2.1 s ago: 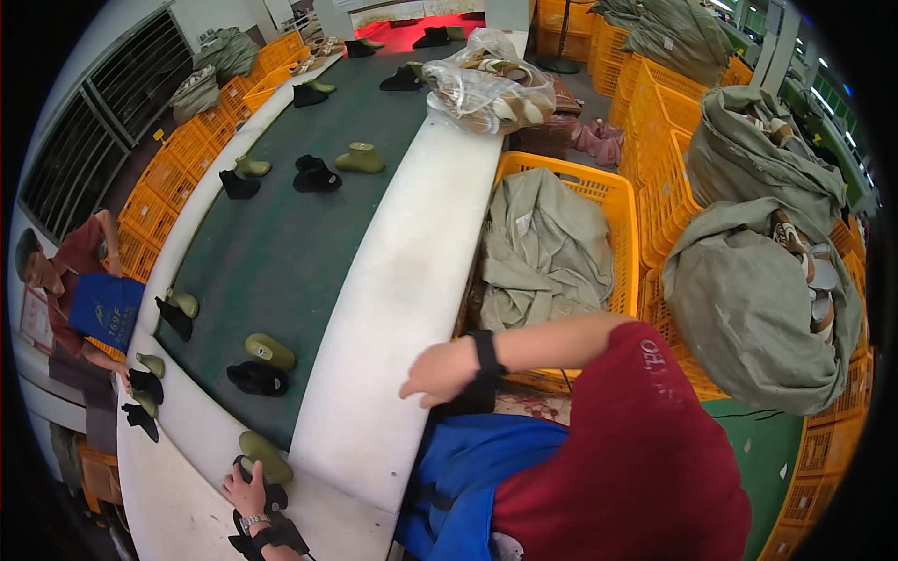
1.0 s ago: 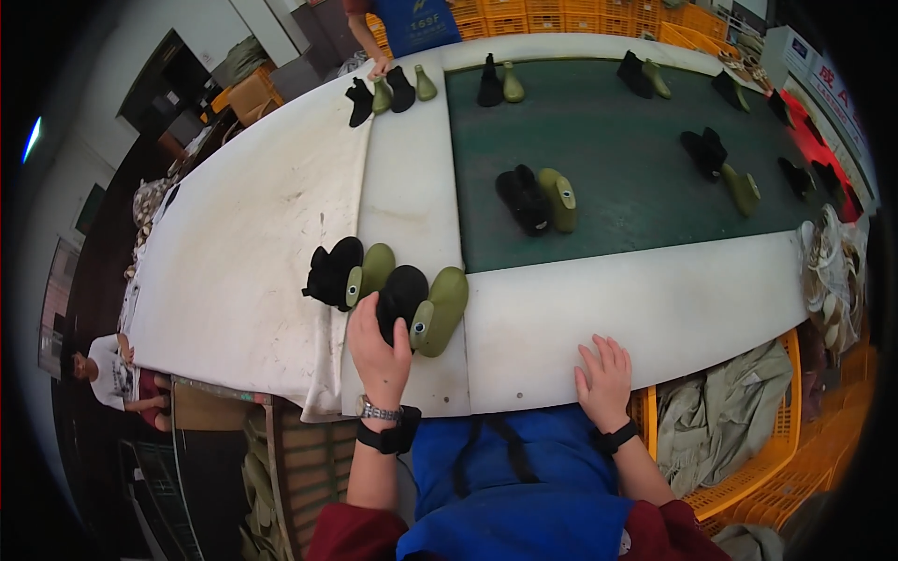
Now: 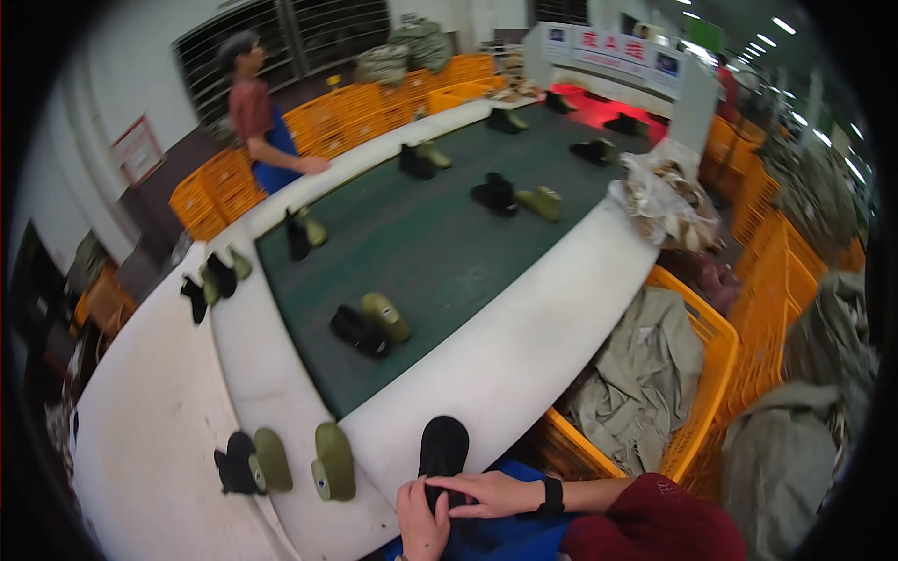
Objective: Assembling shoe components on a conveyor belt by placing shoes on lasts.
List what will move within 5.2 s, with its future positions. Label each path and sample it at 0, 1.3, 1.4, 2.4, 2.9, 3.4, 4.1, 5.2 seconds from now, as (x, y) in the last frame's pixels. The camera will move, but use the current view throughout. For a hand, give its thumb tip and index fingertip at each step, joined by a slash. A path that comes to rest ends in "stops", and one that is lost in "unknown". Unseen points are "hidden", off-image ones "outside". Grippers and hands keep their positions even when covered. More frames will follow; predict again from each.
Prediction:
black ankle boot: (443, 456) (427, 470) (427, 474) (424, 467) (423, 456) (435, 452) stops
left hand: (441, 497)/(424, 477) (457, 490)/(458, 496) (458, 491)/(458, 497) (438, 497)/(437, 494) (418, 493)/(418, 494) (431, 488)/(424, 485) (430, 484)/(423, 488) (437, 496)/(413, 483)
right hand: (454, 514)/(431, 479) (459, 492)/(464, 476) (456, 488)/(461, 475) (445, 496)/(451, 479) (449, 495)/(455, 482) (448, 479)/(440, 471) (448, 480)/(439, 473) (446, 498)/(428, 481)

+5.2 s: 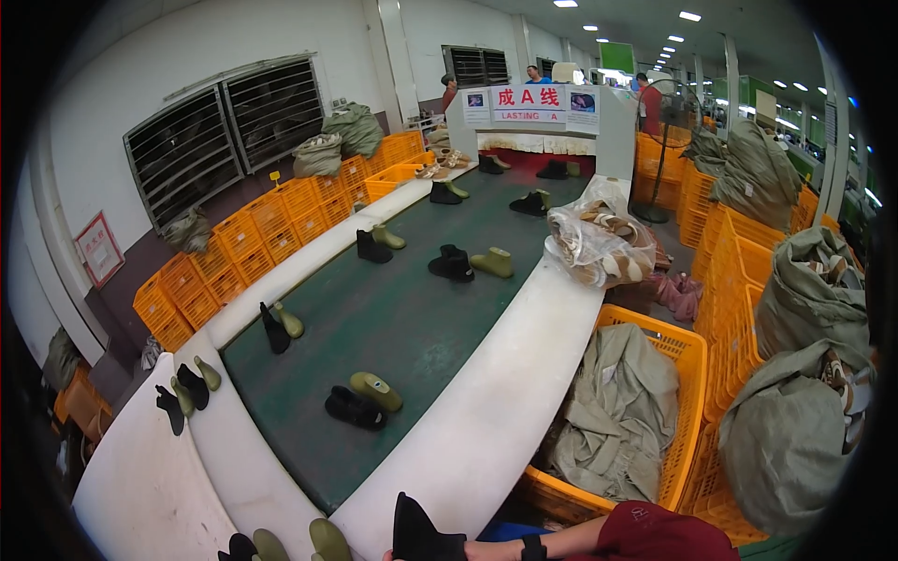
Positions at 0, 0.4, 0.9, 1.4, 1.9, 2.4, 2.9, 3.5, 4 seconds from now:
black ankle boot: (424, 536) (422, 538) (423, 542) (411, 544) (415, 540) (402, 551) (402, 547) (409, 545) (416, 531)
right hand: outside/(421, 557) outside outside/(426, 560) (444, 560)/(438, 552) (439, 559)/(429, 547) outside/(418, 549) (418, 559)/(417, 549) (421, 558)/(420, 549) (428, 544)/(427, 533)

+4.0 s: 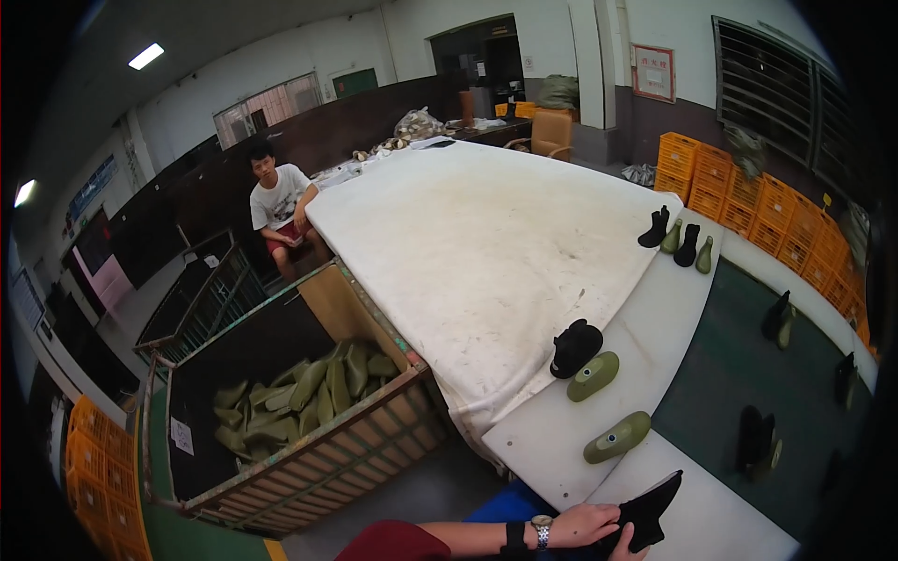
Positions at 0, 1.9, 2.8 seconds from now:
black ankle boot: (647, 513) (621, 514) (630, 516)
left hand: (614, 529)/(613, 520) (607, 510)/(609, 492) (608, 521)/(608, 507)
right hand: (630, 525)/(635, 520) (599, 530)/(603, 513) (612, 524)/(614, 515)

